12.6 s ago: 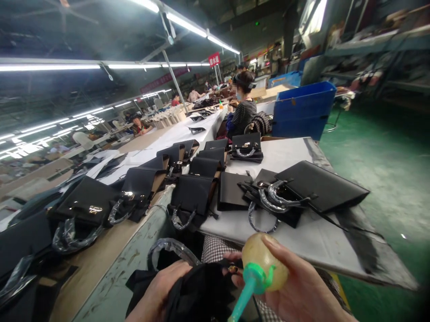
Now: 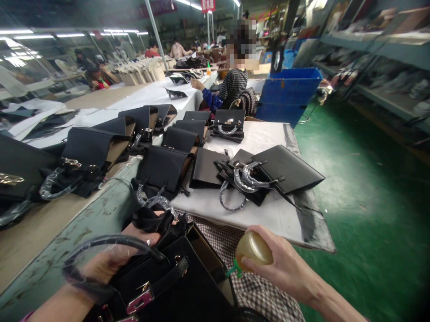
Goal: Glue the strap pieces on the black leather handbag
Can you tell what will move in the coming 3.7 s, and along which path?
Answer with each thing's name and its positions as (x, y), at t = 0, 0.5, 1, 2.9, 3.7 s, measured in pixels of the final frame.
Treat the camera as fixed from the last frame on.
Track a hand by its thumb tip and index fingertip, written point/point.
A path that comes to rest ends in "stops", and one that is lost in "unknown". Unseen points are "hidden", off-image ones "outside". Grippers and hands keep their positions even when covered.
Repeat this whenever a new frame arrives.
yellow glue bottle with green nozzle: (252, 251) (261, 243) (231, 232) (238, 246) (236, 252)
right hand: (245, 257)/(245, 239) (259, 238)/(258, 229) (224, 234)/(232, 218) (230, 244)/(237, 232) (229, 247)/(233, 243)

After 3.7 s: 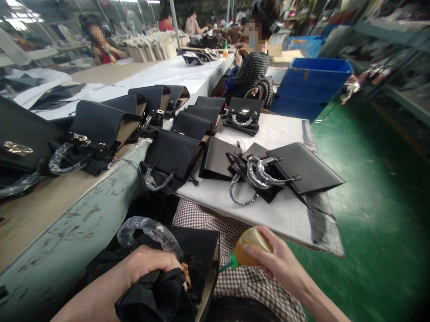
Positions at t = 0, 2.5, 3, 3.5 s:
black leather handbag: (176, 265) hidden hidden (183, 258)
yellow glue bottle with green nozzle: (251, 248) (261, 269) (268, 253) (259, 255)
right hand: (244, 242)/(246, 239) (259, 259)/(253, 261) (266, 243)/(263, 247) (256, 249)/(257, 242)

